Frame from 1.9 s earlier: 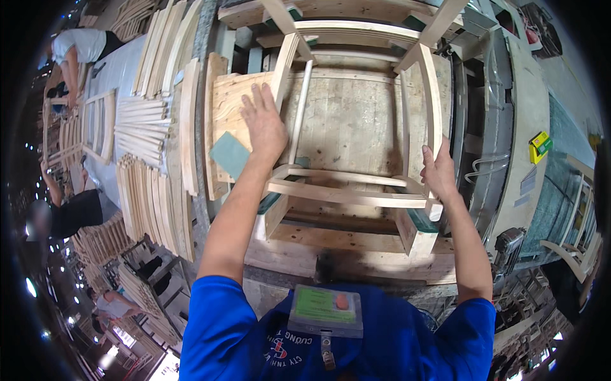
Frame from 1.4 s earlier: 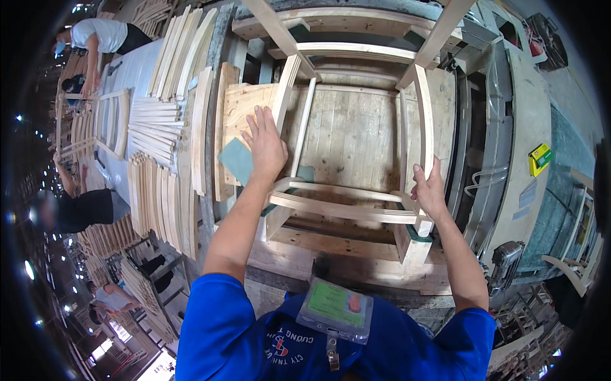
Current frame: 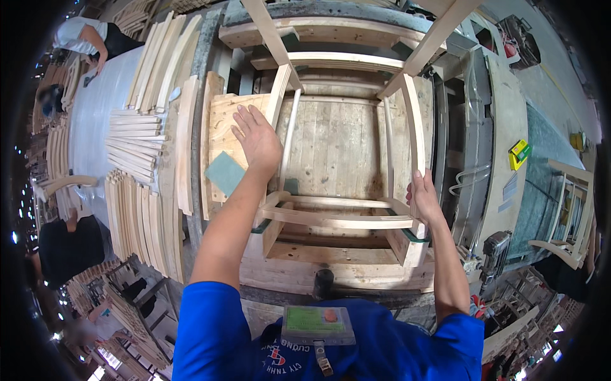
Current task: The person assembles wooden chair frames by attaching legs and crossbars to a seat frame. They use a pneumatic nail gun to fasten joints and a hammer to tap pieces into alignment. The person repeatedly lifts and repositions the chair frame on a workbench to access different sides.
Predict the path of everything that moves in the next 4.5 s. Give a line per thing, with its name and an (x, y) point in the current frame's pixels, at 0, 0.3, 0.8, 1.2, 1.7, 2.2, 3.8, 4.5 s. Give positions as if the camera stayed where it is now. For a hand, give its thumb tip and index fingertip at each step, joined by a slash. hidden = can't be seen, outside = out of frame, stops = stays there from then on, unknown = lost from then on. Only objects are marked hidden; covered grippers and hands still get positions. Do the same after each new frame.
right hand: (414, 170)/(411, 170) (414, 170)/(411, 169) (433, 186)/(436, 179) (476, 262)/(480, 271) (413, 174)/(426, 161) (414, 171)/(423, 159) unknown

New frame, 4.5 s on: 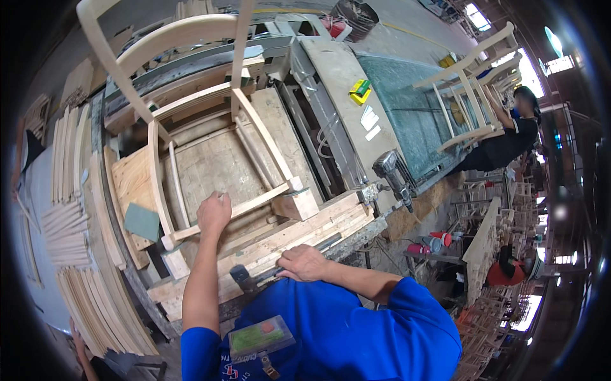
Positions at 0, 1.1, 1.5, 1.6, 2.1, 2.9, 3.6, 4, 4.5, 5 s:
pneumatic nail gun: (393, 175) (350, 132) (279, 159) (278, 162) (272, 168) (231, 118) (232, 110) (217, 125) (186, 115) (186, 129)
black rubber mallet: (272, 266) (161, 207) stops
left hand: (227, 196)/(221, 197) (334, 176)/(333, 175) (295, 166)/(312, 164) (290, 167)/(309, 163) (279, 165)/(311, 158) (205, 127)/(214, 123) (204, 117)/(214, 115) (199, 135)/(214, 133) (171, 136)/(181, 127) (171, 155)/(185, 142)
right hand: (281, 276)/(288, 265) (354, 127)/(366, 138) (258, 148)/(270, 160) (259, 152)/(272, 164) (256, 161)/(271, 171) (227, 132)/(222, 114) (229, 127)/(222, 107) (227, 139)/(208, 135) (195, 132)/(180, 132) (205, 136)/(181, 129)

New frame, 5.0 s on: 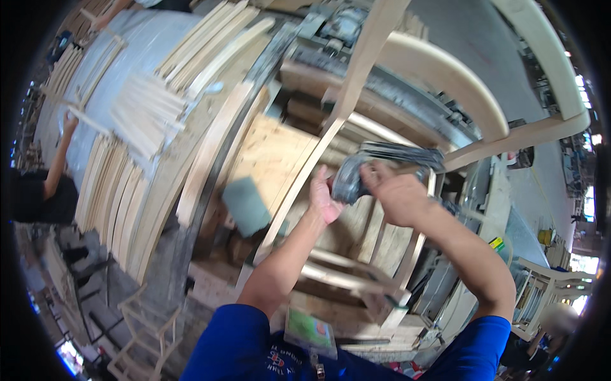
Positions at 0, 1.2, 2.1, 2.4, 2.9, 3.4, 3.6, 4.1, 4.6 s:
pneumatic nail gun: (374, 173) (325, 251) (326, 178) (325, 179) (370, 191) (369, 191) (369, 194) (311, 218) (299, 228)
left hand: (327, 166)/(350, 168) (322, 251)/(323, 256) (323, 146)/(313, 140) (322, 147)/(312, 141) (322, 145)/(310, 140) (321, 146)/(309, 140) (321, 147)/(311, 142) (325, 145)/(312, 141) (326, 145)/(313, 141)
right hand: (384, 198)/(368, 166) (341, 227)/(331, 234) (321, 168)/(318, 175) (320, 172)/(318, 178) (377, 182)/(362, 187) (375, 182)/(362, 185) (373, 185)/(363, 188) (310, 213)/(319, 195) (296, 223)/(299, 202)

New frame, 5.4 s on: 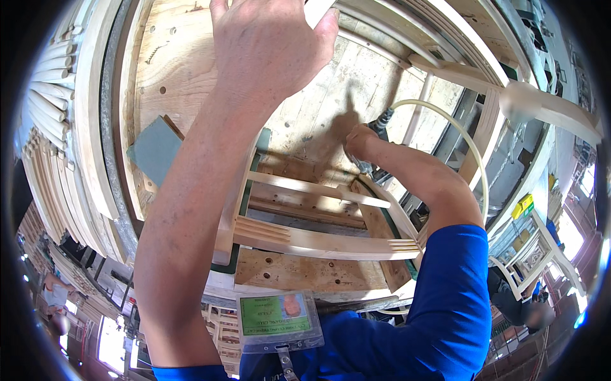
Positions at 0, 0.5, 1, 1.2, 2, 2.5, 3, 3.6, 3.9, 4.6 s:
wooden chair frame: (382, 110) (382, 110) (382, 110) (382, 110) (382, 110) (401, 62) (454, 66) (552, 337) hidden (530, 322)
pneumatic nail gun: (368, 148) (374, 130) (487, 296) (506, 294) (464, 283) stops
left hand: (322, 17)/(306, 8) (312, 19)/(292, 6) (287, 54)/outside (248, 110)/(232, 40) (259, 127)/(231, 61) (242, 123)/(236, 61) (283, 127)/(278, 61) unknown
right hand: (362, 153)/(361, 150) (360, 148)/(358, 143) (485, 293)/(500, 288) (491, 303)/(500, 301) (467, 280)/(477, 278) (428, 169)/(432, 160) (459, 200)/(462, 188) (497, 366)/(502, 357) unknown

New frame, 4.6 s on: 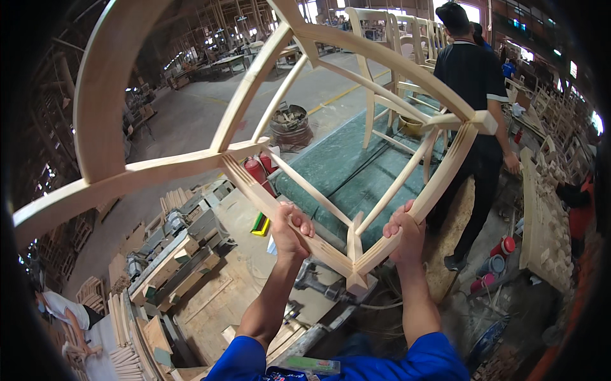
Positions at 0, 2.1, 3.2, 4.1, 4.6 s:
wooden chair frame: (320, 143) hidden hidden (342, 119) (342, 119)
left hand: (289, 202)/(291, 209) outside unknown
right hand: (398, 213)/(408, 206) outside outside unknown

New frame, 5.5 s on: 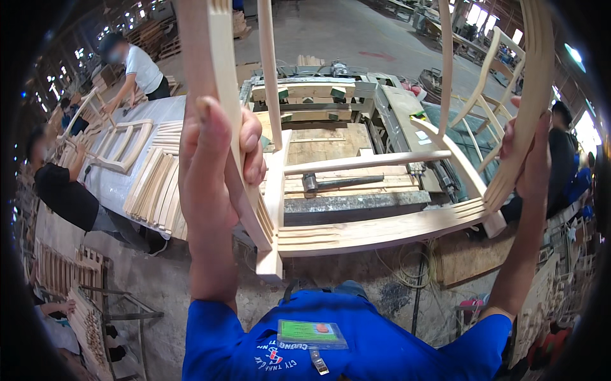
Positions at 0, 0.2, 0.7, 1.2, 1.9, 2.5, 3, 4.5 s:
wooden chair frame: (363, 105) (346, 79) (351, 60) (350, 62) (329, 100) (316, 104) (316, 109) (314, 135)
left hand: (197, 100)/(234, 110) (246, 58)/(260, 60) (292, 75)/(289, 80) (311, 89)/(306, 92) (290, 125)/(289, 125) (278, 135)/(274, 118) (274, 140)/(270, 123) (275, 131)/(266, 114)
right hand: (545, 114)/(510, 101) (495, 89)/(467, 85) (396, 87)/(398, 91) (389, 93)/(392, 103) (358, 121)/(359, 128) (355, 133)/(358, 133) (353, 141)/(356, 141) (407, 147)/(412, 146)

